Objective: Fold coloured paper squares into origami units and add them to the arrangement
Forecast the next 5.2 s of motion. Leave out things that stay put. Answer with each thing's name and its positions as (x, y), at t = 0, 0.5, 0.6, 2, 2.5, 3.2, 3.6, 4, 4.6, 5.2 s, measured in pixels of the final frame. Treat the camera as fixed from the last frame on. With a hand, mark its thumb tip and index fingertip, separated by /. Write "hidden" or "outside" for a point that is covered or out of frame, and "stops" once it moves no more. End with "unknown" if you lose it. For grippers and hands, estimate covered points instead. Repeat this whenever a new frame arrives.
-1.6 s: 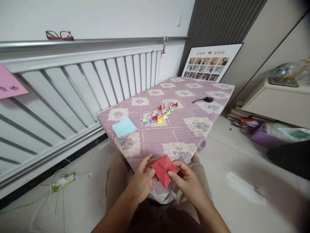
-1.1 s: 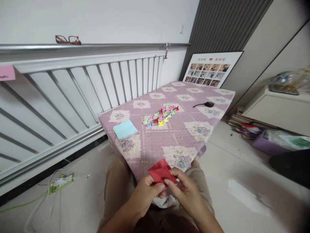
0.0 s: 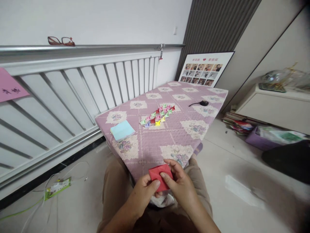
red origami paper: (160, 177) (161, 181) (161, 179) (150, 171) (155, 170) (153, 167) stops
left hand: (159, 180)/(163, 180) (159, 179)/(161, 181) (158, 179)/(159, 181) (144, 165)/(143, 171) (146, 168)/(147, 170) (147, 165)/(148, 162) (148, 170)/(150, 168) (156, 185)/(158, 175) stops
right hand: (162, 171)/(164, 161) (165, 170)/(165, 173) (165, 169)/(165, 173) (154, 175)/(159, 181) (164, 167)/(165, 173) (154, 180)/(153, 173) (155, 179)/(153, 174) (158, 165)/(156, 160) (156, 164)/(154, 160) (155, 165)/(153, 159)

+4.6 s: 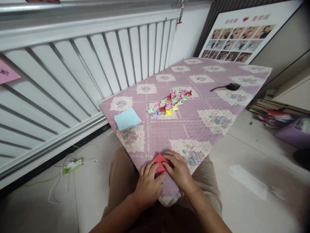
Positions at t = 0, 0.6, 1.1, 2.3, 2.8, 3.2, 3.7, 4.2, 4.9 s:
left hand: (162, 184)/(166, 172) (161, 184)/(166, 173) (161, 184)/(166, 172) (154, 164)/(155, 164) (154, 168)/(158, 165) (156, 172)/(160, 169) (155, 177)/(163, 171) (154, 177)/(162, 170) (154, 175)/(162, 167)
right hand: (165, 162)/(162, 157) (164, 163)/(162, 156) (164, 163)/(161, 156) (167, 163)/(164, 164) (171, 166)/(167, 165) (165, 173)/(160, 168) (165, 160)/(163, 156) (167, 167)/(165, 168) (168, 173)/(162, 171)

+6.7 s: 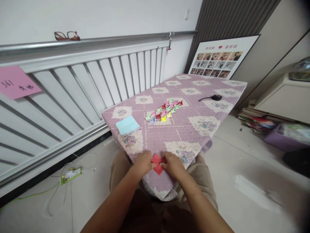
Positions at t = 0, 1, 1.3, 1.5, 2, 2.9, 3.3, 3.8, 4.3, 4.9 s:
left hand: (154, 165)/(151, 158) (154, 165)/(153, 161) (154, 164)/(153, 162) (153, 164)/(154, 162) (153, 161)/(155, 157) (153, 172)/(153, 173) (154, 167)/(151, 170) (154, 167)/(151, 169) (159, 166)/(151, 166) (159, 165)/(151, 166)
right hand: (162, 164)/(163, 159) (163, 164)/(163, 159) (163, 164)/(161, 157) (162, 164)/(161, 160) (161, 161)/(160, 163) (164, 172)/(165, 174) (164, 167)/(168, 172) (164, 166)/(168, 170) (164, 166)/(168, 171) (162, 162)/(167, 168)

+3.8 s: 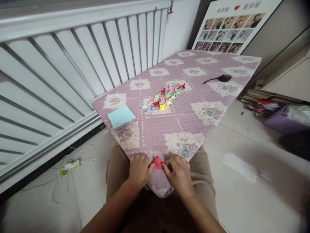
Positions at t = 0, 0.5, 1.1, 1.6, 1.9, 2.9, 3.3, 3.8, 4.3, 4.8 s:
left hand: (152, 163)/(149, 165) (157, 163)/(149, 162) (158, 162)/(149, 162) (157, 162)/(149, 162) (156, 163)/(149, 163) (156, 176)/(161, 169) (147, 177)/(152, 169) (151, 171)/(149, 169) (153, 168)/(151, 166) (152, 162)/(153, 162)
right hand: (163, 163)/(167, 166) (164, 163)/(167, 167) (161, 158)/(167, 164) (158, 157)/(166, 162) (158, 157)/(166, 161) (162, 169)/(156, 164) (160, 175)/(156, 167) (160, 170)/(159, 162) (160, 169)/(158, 164) (159, 164)/(160, 166)

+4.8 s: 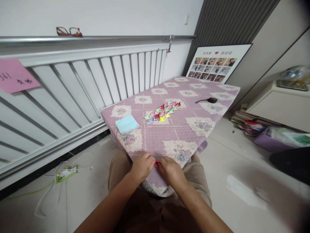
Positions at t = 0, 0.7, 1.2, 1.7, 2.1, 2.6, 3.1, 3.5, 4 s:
red origami paper: (156, 164) (156, 162) (160, 170) (159, 177) (160, 177) (159, 175) (160, 174) (159, 174) (157, 170)
left hand: (153, 161)/(154, 161) (157, 170)/(158, 169) (157, 174)/(159, 176) (155, 176)/(155, 176) (159, 178)/(157, 177) (155, 176)/(155, 176) (156, 173)/(155, 172) (158, 171)/(155, 172) (156, 167)/(154, 169)
right hand: (159, 163)/(160, 166) (160, 164)/(161, 168) (163, 168)/(160, 171) (164, 181)/(159, 183) (161, 179)/(163, 183) (162, 179)/(162, 183) (164, 175)/(161, 178) (164, 176)/(160, 176) (159, 176)/(159, 175)

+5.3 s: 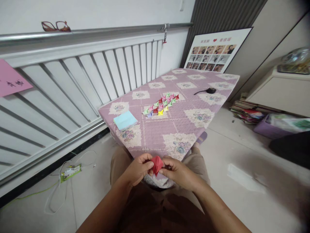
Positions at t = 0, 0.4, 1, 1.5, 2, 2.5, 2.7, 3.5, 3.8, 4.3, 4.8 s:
red origami paper: (157, 165) (158, 163) (159, 162) (160, 164) (158, 166) (159, 164) (160, 164) (157, 169) (153, 160) stops
left hand: (155, 163)/(153, 163) (155, 162)/(154, 163) (158, 171)/(158, 161) (158, 172)/(158, 164) (157, 173)/(157, 171) (157, 168)/(159, 164) (157, 169)/(157, 167) (160, 178)/(163, 176) (158, 168)/(159, 164) (155, 167)/(155, 159) (155, 166)/(158, 164)
right hand: (158, 170)/(156, 172) (158, 171)/(159, 170) (158, 170)/(159, 169) (158, 173)/(156, 172) (162, 176)/(159, 176) (162, 171)/(158, 168) (163, 169)/(163, 170) (161, 170)/(161, 173) (160, 164)/(161, 159) (158, 164)/(160, 167) (157, 165)/(156, 165)

